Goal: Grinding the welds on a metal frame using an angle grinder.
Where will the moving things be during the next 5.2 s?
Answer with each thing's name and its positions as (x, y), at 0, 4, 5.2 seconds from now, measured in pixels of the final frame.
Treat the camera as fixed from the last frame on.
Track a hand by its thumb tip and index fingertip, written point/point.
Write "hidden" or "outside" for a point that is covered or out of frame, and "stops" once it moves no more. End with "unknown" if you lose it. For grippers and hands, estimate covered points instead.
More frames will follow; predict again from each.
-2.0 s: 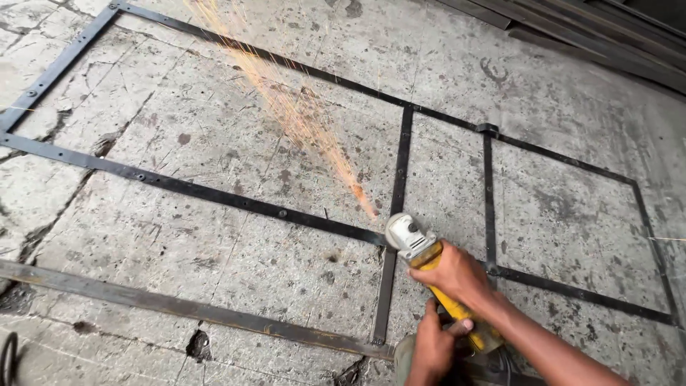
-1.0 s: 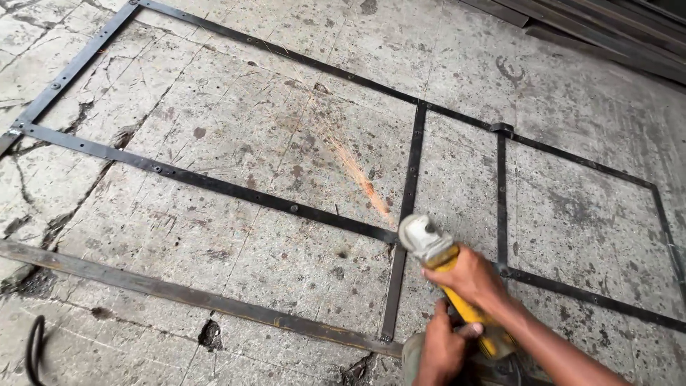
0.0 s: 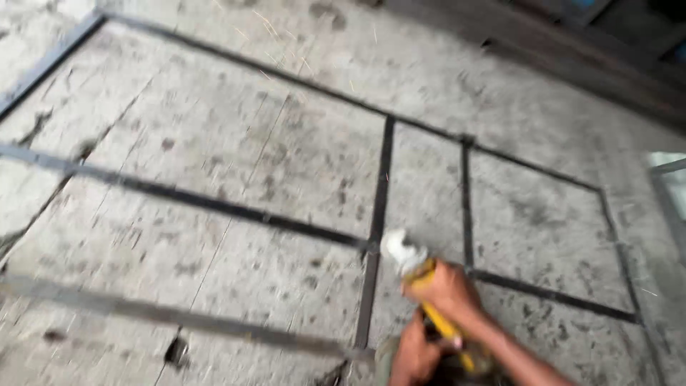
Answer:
yellow angle grinder: (431, 294) (428, 364) (422, 365)
right hand: (407, 289)/(427, 272) (407, 383)/(416, 329) (407, 382)/(414, 339)

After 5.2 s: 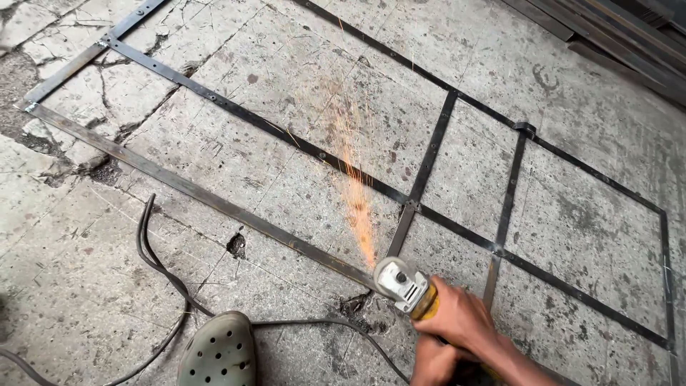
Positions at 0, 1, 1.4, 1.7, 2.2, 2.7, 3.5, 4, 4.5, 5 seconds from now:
left hand: (473, 357)/(467, 326) (460, 327)/(456, 310) (458, 336)/(457, 319) (462, 334)/(456, 317) (457, 335)/(456, 321) (459, 339)/(455, 321) (459, 339)/(454, 315) (460, 337)/(458, 323) (466, 331)/(459, 314) (464, 346)/(459, 327)
right hand: (418, 322)/(432, 291) (413, 317)/(426, 278) (413, 319)/(428, 284) (411, 319)/(427, 283) (411, 325)/(426, 281) (411, 322)/(427, 280) (408, 316)/(426, 276) (414, 317)/(430, 276) (417, 326)/(429, 285) (415, 316)/(434, 285)

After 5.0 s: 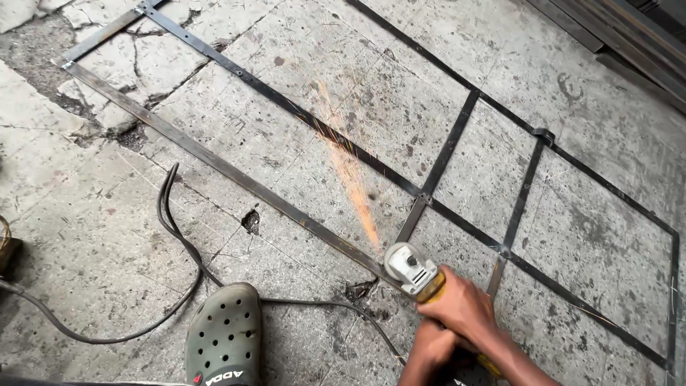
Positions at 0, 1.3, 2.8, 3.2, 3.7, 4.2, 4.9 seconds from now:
yellow angle grinder: (441, 299) (585, 349) outside outside stops
left hand: (467, 339)/(463, 321) outside/(546, 347) outside outside outside outside outside
right hand: (421, 305)/(442, 277) (558, 332)/(566, 326) outside/(572, 384) outside/(570, 378) outside/(550, 381) outside/(548, 379) outside/(552, 380)

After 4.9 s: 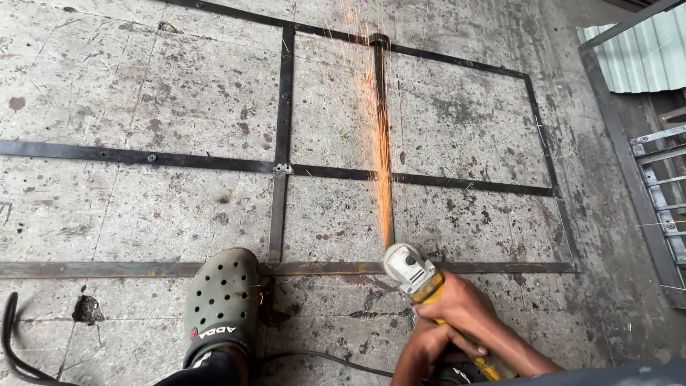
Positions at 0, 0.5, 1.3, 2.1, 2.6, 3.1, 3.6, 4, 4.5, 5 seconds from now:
left hand: (476, 353)/(473, 315) (475, 351)/(475, 321) (475, 352)/(475, 322) (477, 352)/(474, 332) (474, 354)/(470, 334) (471, 353)/(470, 325) (476, 353)/(470, 337) (477, 353)/(472, 339) (475, 347)/(471, 326) (474, 350)/(471, 327)

